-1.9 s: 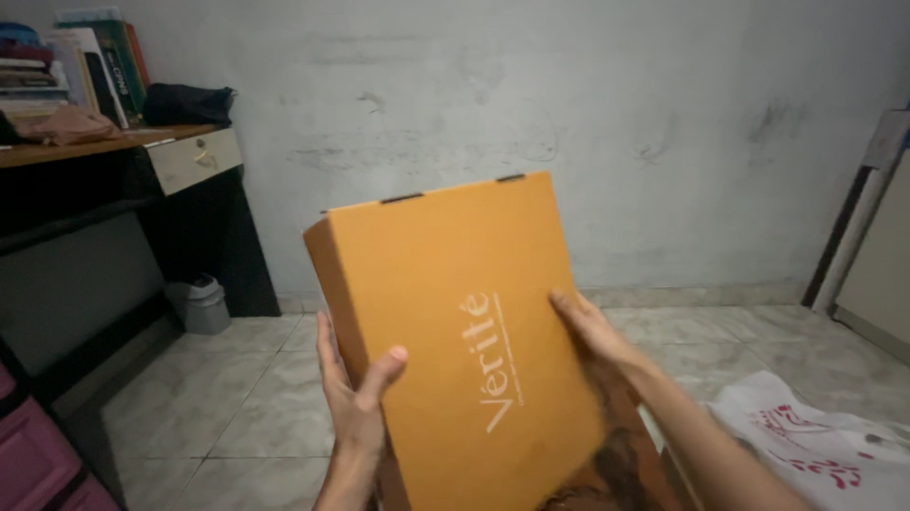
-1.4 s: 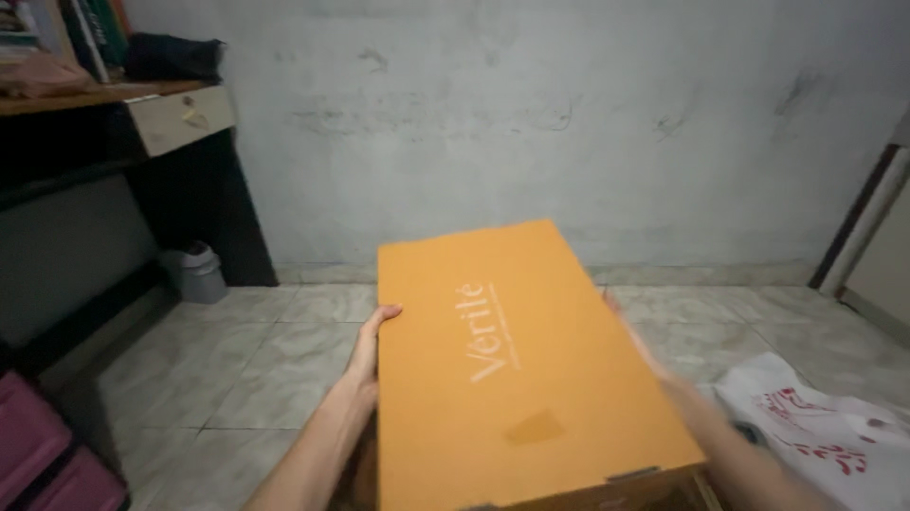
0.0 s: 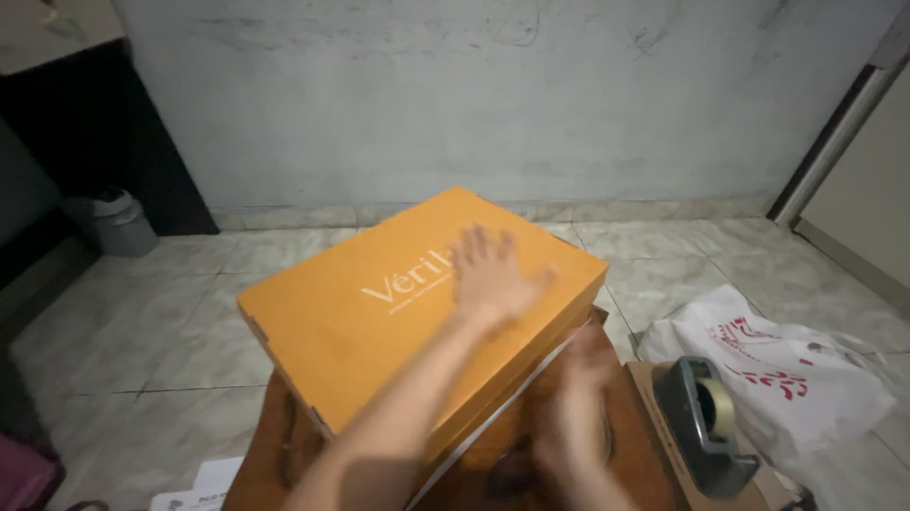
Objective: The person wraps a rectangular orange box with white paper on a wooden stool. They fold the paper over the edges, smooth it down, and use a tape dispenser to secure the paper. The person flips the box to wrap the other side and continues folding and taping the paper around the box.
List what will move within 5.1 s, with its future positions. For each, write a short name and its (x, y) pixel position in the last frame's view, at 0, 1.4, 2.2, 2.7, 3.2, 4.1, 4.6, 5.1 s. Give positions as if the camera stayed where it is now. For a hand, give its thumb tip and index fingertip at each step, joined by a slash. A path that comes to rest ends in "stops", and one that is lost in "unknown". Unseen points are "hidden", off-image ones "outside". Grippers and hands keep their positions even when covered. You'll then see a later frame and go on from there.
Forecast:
orange Vérité box: (419, 319) (479, 284) (488, 290) stops
white letterhead paper sheet: (192, 501) (192, 501) outside outside outside outside outside (293, 266)
left hand: (559, 271)/(502, 226) (408, 418)/(405, 363) outside outside outside outside/(116, 492) outside/(29, 352) (343, 331)/(290, 218)
right hand: (574, 336)/(587, 328) (492, 298)/(515, 278) outside outside outside outside (4, 430)/(50, 368) (365, 250)/(362, 266)

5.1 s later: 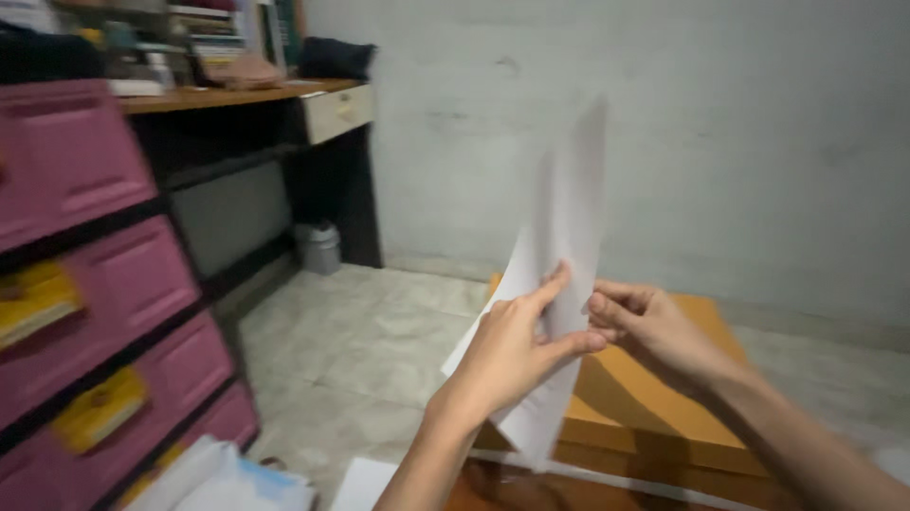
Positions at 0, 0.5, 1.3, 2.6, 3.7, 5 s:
white letterhead paper sheet: (540, 298) (671, 304) (738, 244) (698, 342) (672, 344) (693, 343)
left hand: (607, 348)/(561, 266) (726, 358)/(667, 284) (755, 325)/(705, 242) (649, 266)/(656, 267) (655, 288)/(627, 270) (673, 287)/(674, 286)
right hand: (590, 298)/(574, 311) (698, 321)/(666, 321) (742, 268)/(704, 268) (660, 287)/(663, 283) (672, 311)/(649, 302) (673, 310)/(660, 293)

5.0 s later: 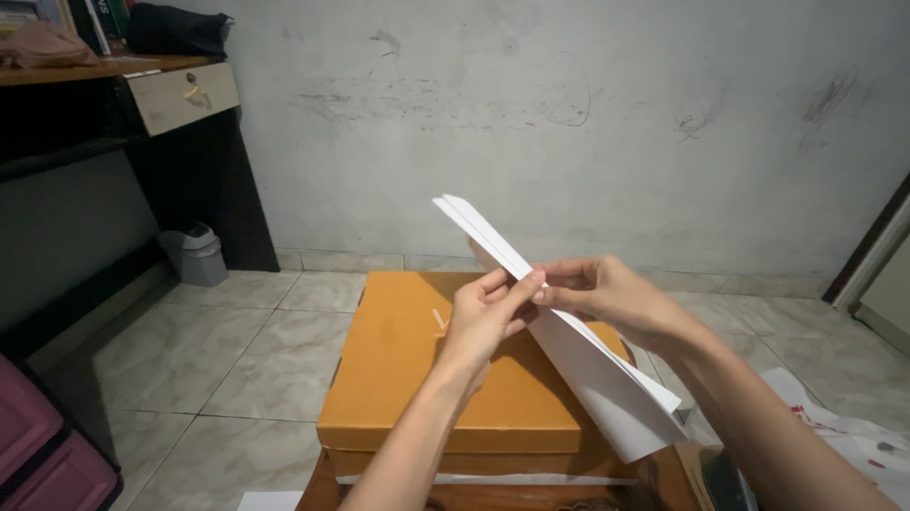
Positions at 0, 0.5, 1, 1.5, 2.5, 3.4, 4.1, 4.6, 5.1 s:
white letterhead paper sheet: (555, 334) (495, 332) (378, 377) (375, 371) outside (160, 426) outside (49, 422) (48, 256)
white paper sheet with printed text: hidden (597, 302) (696, 277) (711, 254) (310, 393) outside outside outside outside
left hand: (534, 274)/(541, 271) (447, 270)/(465, 274) (297, 324)/(309, 334) (286, 331)/(295, 346) outside (9, 363)/(56, 355) outside outside (112, 313)/(160, 298)
right hand: (540, 297)/(531, 278) (611, 257)/(604, 265) (782, 226)/(784, 236) (754, 213)/(769, 205) (359, 440)/(343, 435) outside outside (259, 455)/(249, 465) (155, 352)/(178, 309)

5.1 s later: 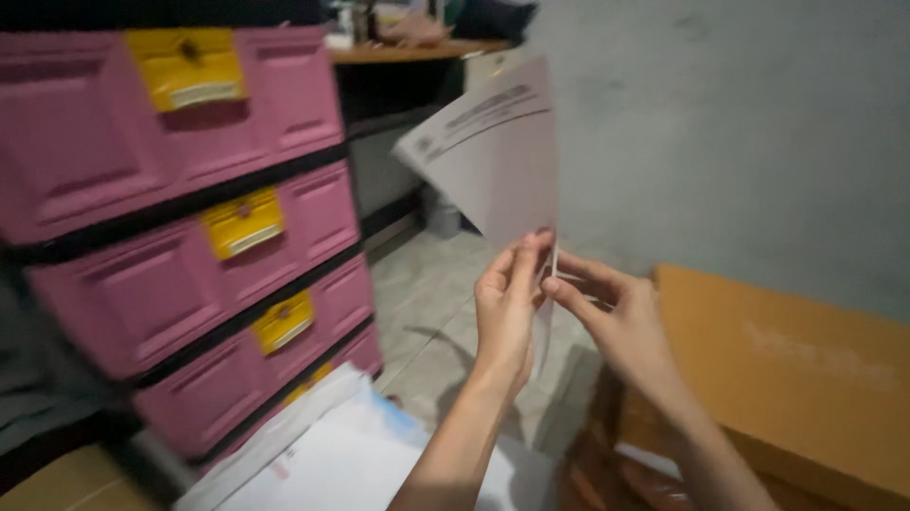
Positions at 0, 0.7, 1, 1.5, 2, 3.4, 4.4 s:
white letterhead paper sheet: (498, 192) (903, 260) outside outside (692, 372) (709, 367) (727, 376)
left hand: (526, 245)/(546, 242) outside outside outside (627, 300)/(628, 309) (821, 510)/(767, 384) (886, 499)/(824, 390)
right hand: (553, 284)/(556, 255) outside outside outside outside (888, 419)/(868, 369) outside

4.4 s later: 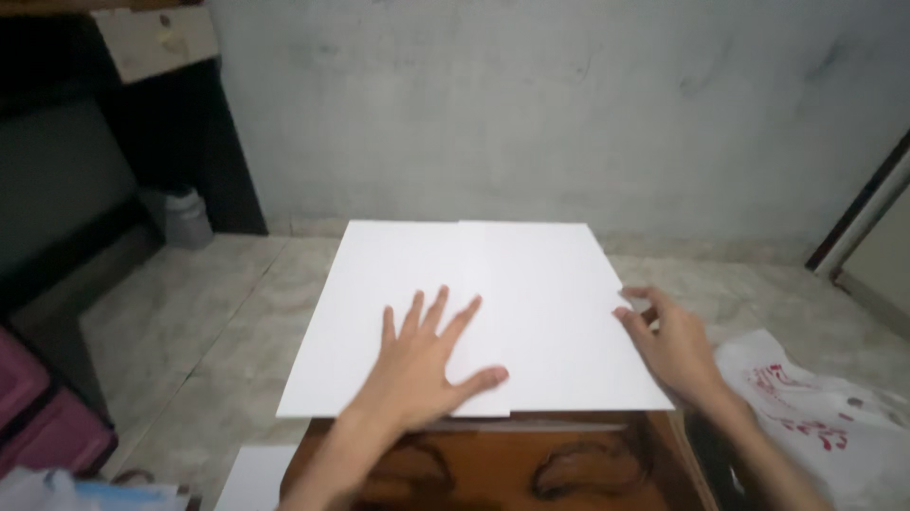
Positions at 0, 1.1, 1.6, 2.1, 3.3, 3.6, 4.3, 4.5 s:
left hand: (507, 377)/(477, 301) (543, 400)/(522, 314) (533, 397)/(525, 321) (529, 405)/(528, 327) (535, 442)/(526, 318) (537, 402)/(523, 325) (533, 395)/(518, 331) (537, 402)/(517, 333)
right hand: (620, 313)/(629, 294) (620, 314)/(628, 302) (591, 314)/(588, 279) (520, 270)/(524, 239) (531, 315)/(526, 288) (559, 407)/(544, 332) (574, 341)/(563, 290) (549, 288)/(550, 254)

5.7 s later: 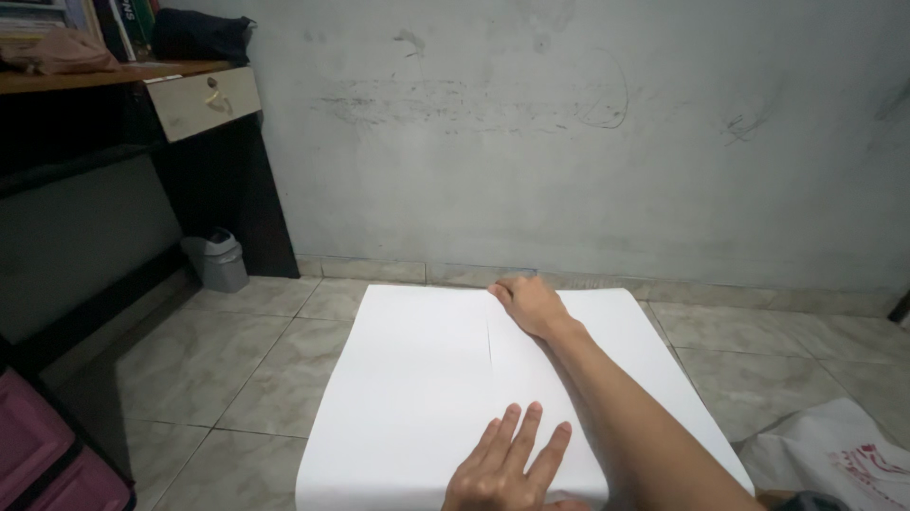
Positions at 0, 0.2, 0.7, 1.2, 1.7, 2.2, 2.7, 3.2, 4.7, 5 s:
white letterhead paper sheet: (412, 390) (415, 399) (424, 393) (428, 392) (420, 391) (420, 388) (420, 393) (417, 399) (435, 396) (427, 403)
white letterhead paper sheet: (604, 390) (597, 396) (597, 392) (607, 399) (595, 404) (597, 402) (595, 407) stops
left hand: (589, 501)/(560, 425) (589, 510)/(559, 429) outside/(536, 403) (475, 501)/(470, 431) (476, 497)/(464, 434) (429, 496)/(406, 439) (389, 504)/(369, 445) (387, 505)/(380, 448) (376, 501)/(358, 437) (408, 464)/(362, 417)
right hand: (494, 289)/(499, 291) (496, 298)/(498, 285) (574, 494)/(548, 429) (574, 500)/(534, 450) (513, 501)/(488, 446) (516, 500)/(496, 446) (511, 503)/(490, 448) stops

